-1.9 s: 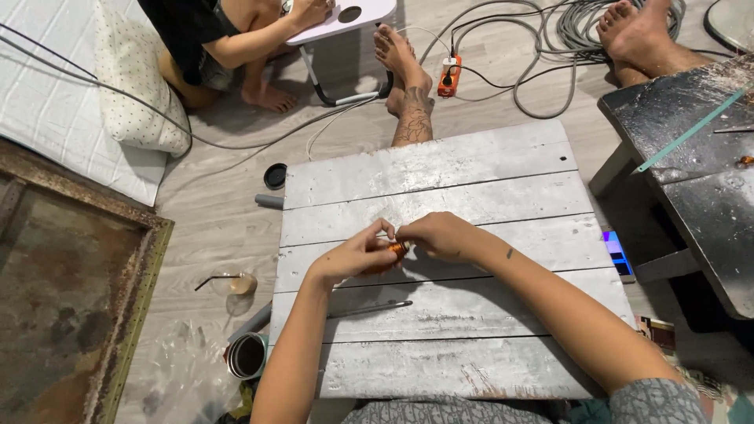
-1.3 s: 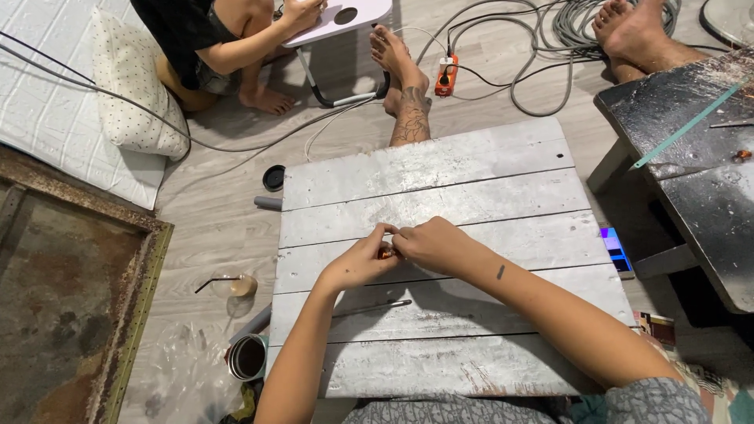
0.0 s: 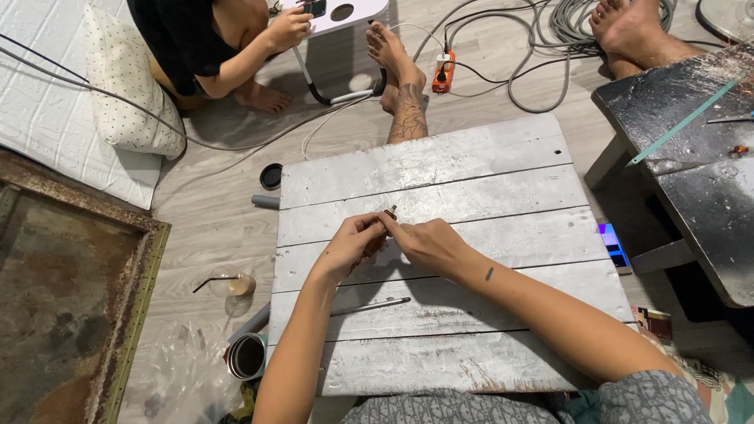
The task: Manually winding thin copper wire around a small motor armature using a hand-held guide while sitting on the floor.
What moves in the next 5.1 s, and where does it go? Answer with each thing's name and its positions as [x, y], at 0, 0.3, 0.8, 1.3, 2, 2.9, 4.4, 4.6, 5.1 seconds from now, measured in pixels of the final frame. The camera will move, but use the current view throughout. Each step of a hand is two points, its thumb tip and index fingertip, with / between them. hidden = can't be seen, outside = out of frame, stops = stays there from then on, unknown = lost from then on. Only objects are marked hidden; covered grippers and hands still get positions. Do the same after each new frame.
copper-wound motor armature: [376, 238] [374, 236] [375, 235] [375, 235] [370, 227] [376, 222] [386, 244] [390, 253] [363, 223]
left hand: [387, 225]/[389, 232] [384, 218]/[389, 227] [388, 216]/[390, 230] [386, 215]/[386, 232] [373, 207]/[381, 220] [384, 212]/[392, 210] [392, 237]/[390, 221] [401, 248]/[401, 235] [359, 206]/[373, 193]
right hand: [403, 228]/[380, 209] [401, 228]/[380, 208] [393, 227]/[376, 217] [394, 228]/[375, 212] [396, 226]/[376, 207] [392, 220]/[399, 219] [406, 226]/[401, 223] [407, 230]/[404, 231] [401, 206]/[392, 200]

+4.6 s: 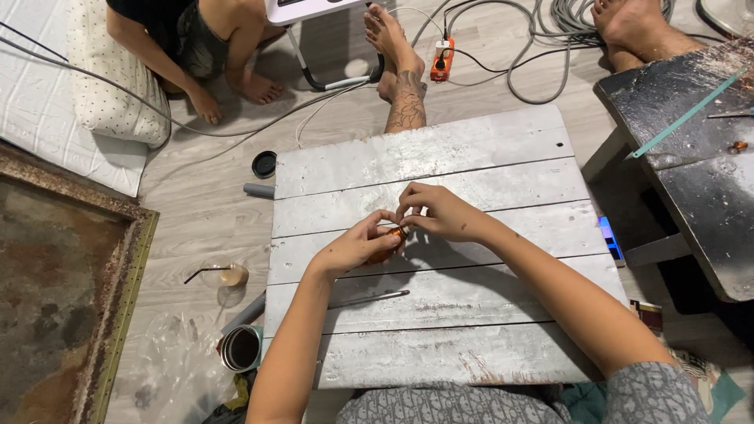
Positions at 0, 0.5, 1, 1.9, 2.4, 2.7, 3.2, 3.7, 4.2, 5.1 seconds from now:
copper-wound motor armature: [386, 244] [359, 214] [357, 206] [375, 156] [381, 191] [395, 217] [404, 211] [407, 220] [381, 211] [379, 228]
left hand: [398, 239]/[397, 226] [355, 196]/[369, 183] [354, 191]/[358, 177] [370, 150]/[360, 124] [374, 185]/[362, 178] [387, 220]/[387, 202] [340, 195]/[348, 166] [407, 241]/[405, 193] [388, 223]/[379, 192] [385, 238]/[390, 213]
right hand: [404, 220]/[401, 221] [398, 196]/[388, 190] [381, 245]/[369, 194] [376, 203]/[371, 126] [400, 209]/[385, 177] [410, 229]/[393, 207] [422, 223]/[404, 202] [414, 227]/[400, 210] [418, 219]/[408, 219] [471, 128]/[471, 129]

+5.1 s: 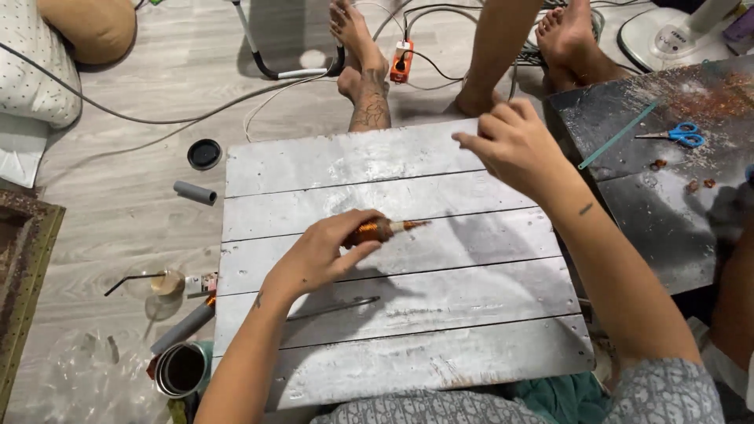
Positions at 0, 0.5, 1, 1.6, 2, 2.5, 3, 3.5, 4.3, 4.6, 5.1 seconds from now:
copper-wound motor armature: [371, 231] [365, 213] [366, 214] [389, 253] [391, 256] [380, 231] [370, 221] [382, 235] [374, 229] [391, 244] [369, 230]
left hand: [378, 242]/[381, 215] [375, 226]/[369, 198] [375, 224]/[371, 201] [397, 265]/[402, 248] [399, 269]/[404, 249] [388, 246]/[389, 203] [370, 239]/[376, 206] [386, 255]/[388, 201] [371, 246]/[378, 215] [385, 263]/[389, 205] [372, 250]/[375, 213]
right hand: [461, 135]/[461, 137] [410, 208]/[440, 137] [398, 216]/[385, 204] [393, 203]/[382, 196] [394, 202]/[373, 207] [398, 206]/[382, 193] [401, 247]/[391, 243] [411, 232]/[392, 226] [413, 259]/[402, 261] [421, 219]/[405, 224] [398, 264]/[398, 268]

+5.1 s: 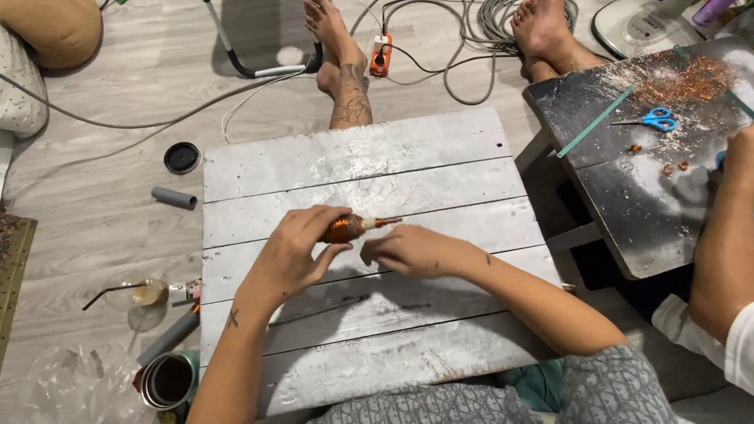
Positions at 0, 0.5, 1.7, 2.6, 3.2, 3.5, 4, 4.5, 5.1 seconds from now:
copper-wound motor armature: [343, 227] [354, 242] [363, 236] [353, 215] [341, 217] [345, 221] [381, 248] [360, 228] [361, 233]
left hand: [347, 248]/[348, 210] [351, 256]/[356, 200] [366, 247]/[371, 216] [361, 232]/[359, 197] [356, 231]/[352, 198] [353, 237]/[351, 205] [375, 261]/[382, 209] [361, 242]/[364, 205] [366, 246]/[368, 208]
right hand: [375, 260]/[375, 264] [376, 219]/[359, 221] [419, 175]/[421, 180] [466, 224]/[462, 173] [391, 220]/[377, 213] [381, 250]/[369, 249] [399, 221]/[390, 222] [386, 272]/[382, 275] [378, 263]/[383, 271]

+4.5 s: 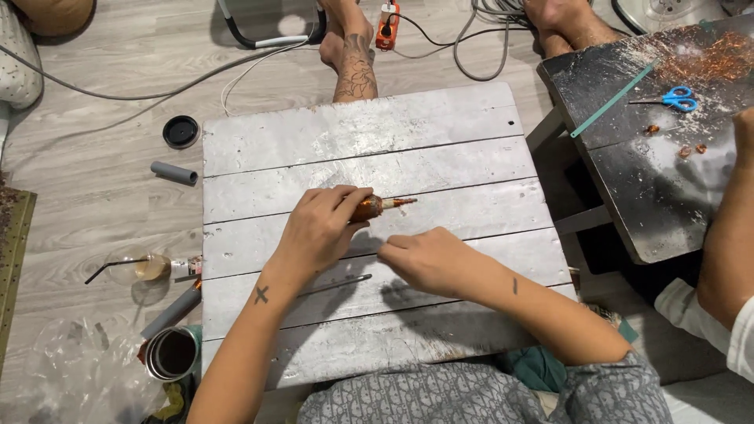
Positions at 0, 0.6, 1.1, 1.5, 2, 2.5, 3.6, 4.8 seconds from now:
copper-wound motor armature: [365, 208] [366, 214] [390, 237] [370, 216] [371, 216] [374, 222] [387, 245] [390, 253]
left hand: [366, 223]/[370, 184] [371, 227]/[374, 188] [395, 249]/[396, 207] [372, 221]/[372, 179] [374, 227]/[372, 176] [380, 236]/[369, 175] [386, 258]/[386, 188] [381, 271]/[401, 206]
right hand: [391, 254]/[387, 258] [383, 245]/[388, 253] [411, 200]/[396, 205] [401, 254]/[395, 258] [406, 254]/[388, 256] [396, 219]/[393, 230] [405, 208]/[403, 215] [416, 214]/[407, 223]

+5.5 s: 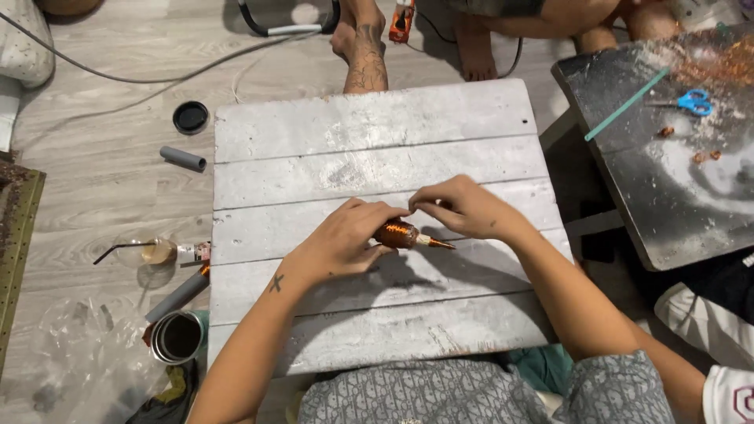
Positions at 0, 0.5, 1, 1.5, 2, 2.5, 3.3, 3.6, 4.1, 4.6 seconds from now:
copper-wound motor armature: [397, 234] [393, 232] [378, 213] [380, 216] [390, 224] [397, 236] [385, 220] [389, 230] [381, 209] [394, 221]
left hand: [394, 251]/[406, 212] [387, 248]/[405, 212] [363, 221]/[381, 173] [378, 231]/[391, 193] [392, 245]/[404, 193] [392, 249]/[407, 194] [377, 233]/[393, 182] [375, 226]/[398, 189] [382, 215]/[387, 185] [389, 222]/[398, 196]
right hand: [423, 201]/[411, 207] [422, 240]/[406, 237] [406, 264]/[404, 266] [402, 245]/[398, 253] [427, 235]/[414, 233] [423, 200]/[411, 202] [399, 229]/[411, 246] [415, 234]/[398, 236] [391, 241]/[386, 250] [409, 222]/[404, 222]

